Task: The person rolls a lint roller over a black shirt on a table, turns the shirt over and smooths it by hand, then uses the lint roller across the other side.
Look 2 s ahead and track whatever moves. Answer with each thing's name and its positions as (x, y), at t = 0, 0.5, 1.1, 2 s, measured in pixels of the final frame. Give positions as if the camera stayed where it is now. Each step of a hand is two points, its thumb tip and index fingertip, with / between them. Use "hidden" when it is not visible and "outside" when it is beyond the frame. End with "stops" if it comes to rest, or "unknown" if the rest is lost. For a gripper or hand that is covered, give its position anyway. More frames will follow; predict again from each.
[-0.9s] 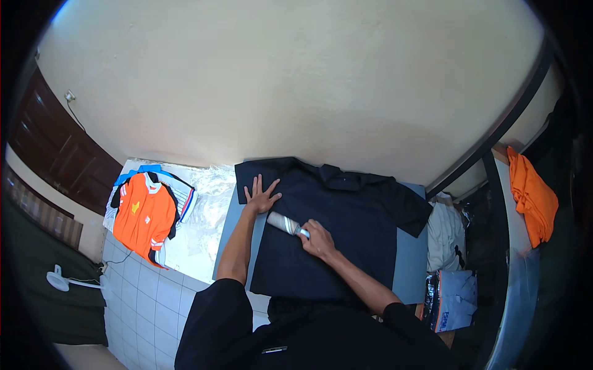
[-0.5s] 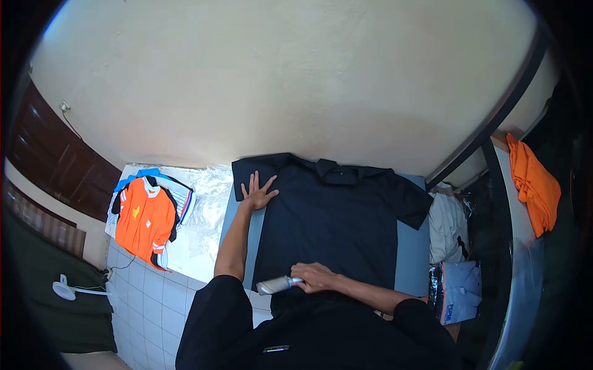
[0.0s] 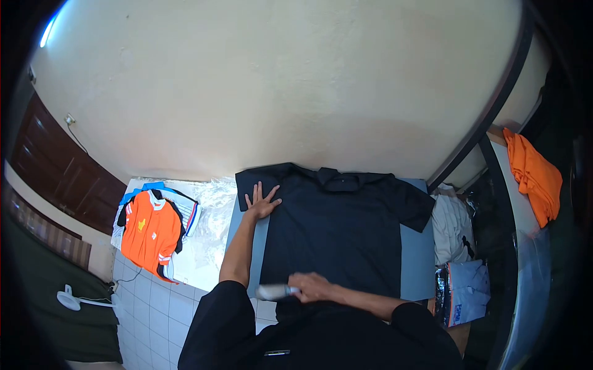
lint roller: (276, 291) (319, 240) (314, 218) (312, 221)
left hand: (282, 200)/(277, 186) (314, 201)/(317, 193) (320, 190)/(318, 187) (322, 195)/(318, 186)
right hand: (295, 293)/(292, 287) (334, 250)/(338, 245) (326, 228)/(332, 225) (323, 231)/(328, 229)

